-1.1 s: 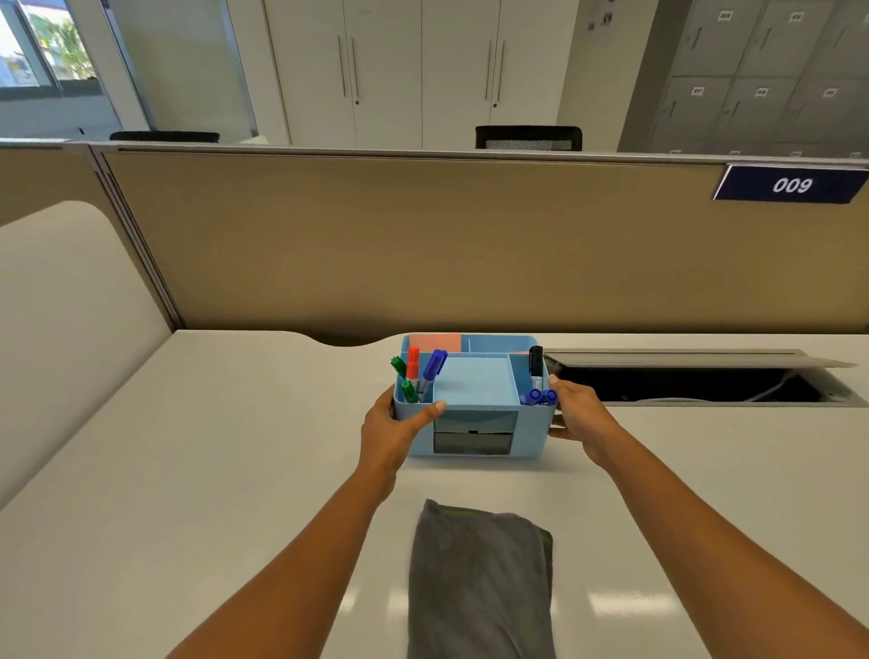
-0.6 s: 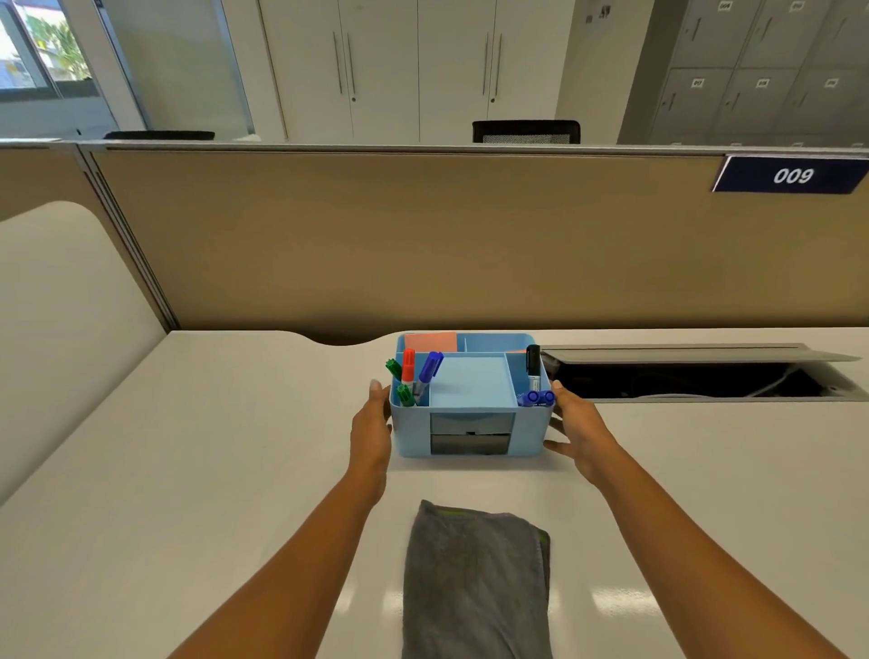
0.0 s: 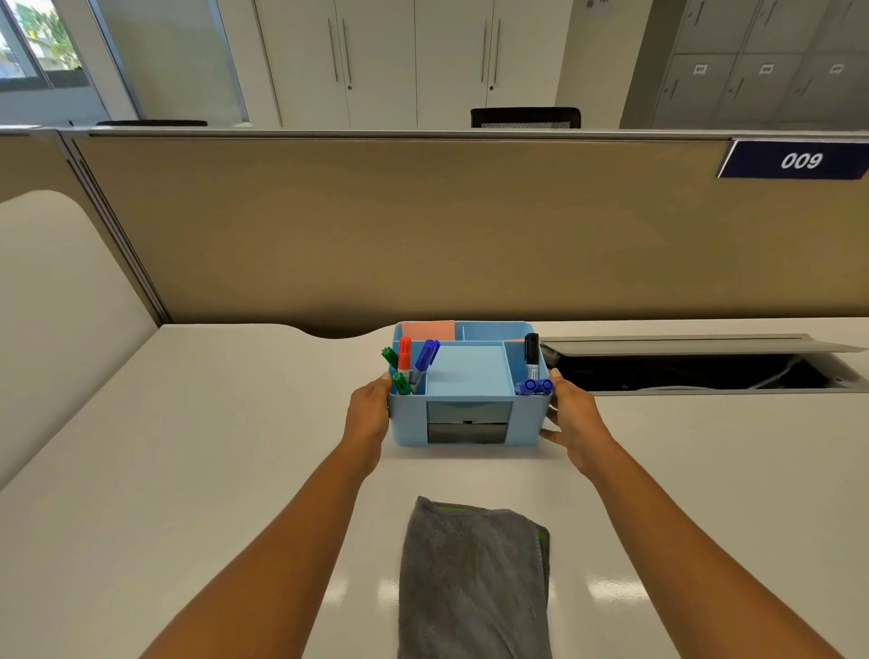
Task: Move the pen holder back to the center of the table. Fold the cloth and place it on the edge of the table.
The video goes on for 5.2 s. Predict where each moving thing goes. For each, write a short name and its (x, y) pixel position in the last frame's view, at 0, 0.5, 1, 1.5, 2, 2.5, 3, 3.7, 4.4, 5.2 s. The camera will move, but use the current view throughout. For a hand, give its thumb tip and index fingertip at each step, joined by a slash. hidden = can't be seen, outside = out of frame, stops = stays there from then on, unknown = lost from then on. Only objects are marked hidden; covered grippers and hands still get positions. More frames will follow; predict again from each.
left hand: (382, 374)/(394, 378) (384, 369)/(396, 373) (397, 412)/(381, 399) (455, 583)/(429, 519) (459, 626)/(436, 549) (458, 629)/(435, 551) (441, 576)/(443, 539) (435, 493)/(430, 474) (433, 531)/(409, 525) (418, 591)/(402, 590)
right hand: (553, 375)/(545, 378) (553, 367)/(542, 373) (579, 416)/(564, 415) (525, 543)/(532, 523) (546, 536)/(548, 523) outside (529, 590)/(532, 564) (475, 570)/(487, 517) (519, 568)/(551, 551) (517, 595)/(537, 625)

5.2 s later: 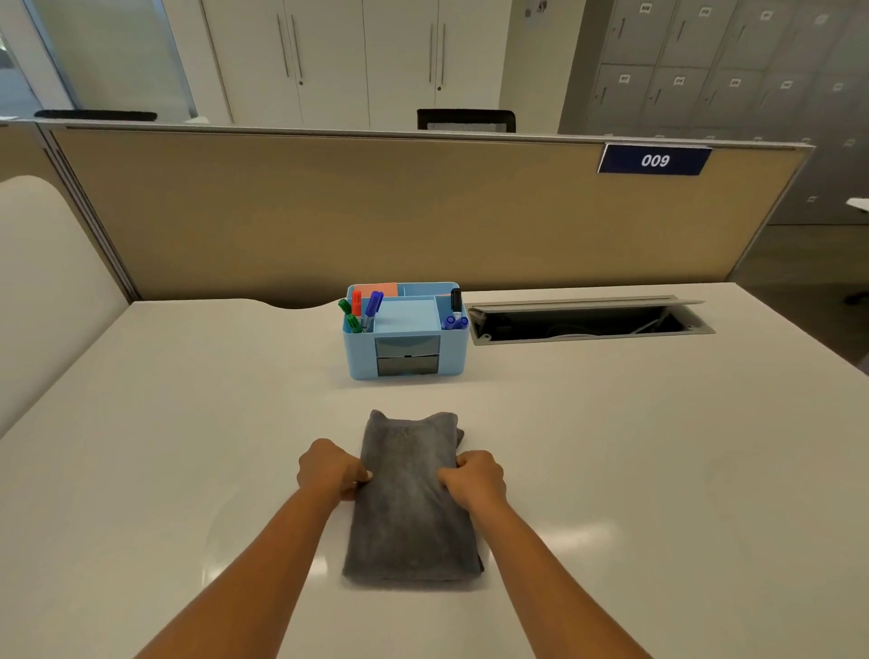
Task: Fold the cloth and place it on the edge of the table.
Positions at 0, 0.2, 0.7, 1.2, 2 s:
folded gray cloth: (411, 497) (415, 495) (554, 436) (740, 354) (732, 362)
left hand: (370, 473)/(358, 472) (377, 462)/(366, 459) (480, 408)/(475, 405) (658, 349)/(644, 349) (680, 352)/(663, 334)
right hand: (441, 467)/(451, 477) (443, 461)/(444, 470) (564, 413)/(562, 405) (719, 346)/(711, 338) (690, 344)/(687, 329)

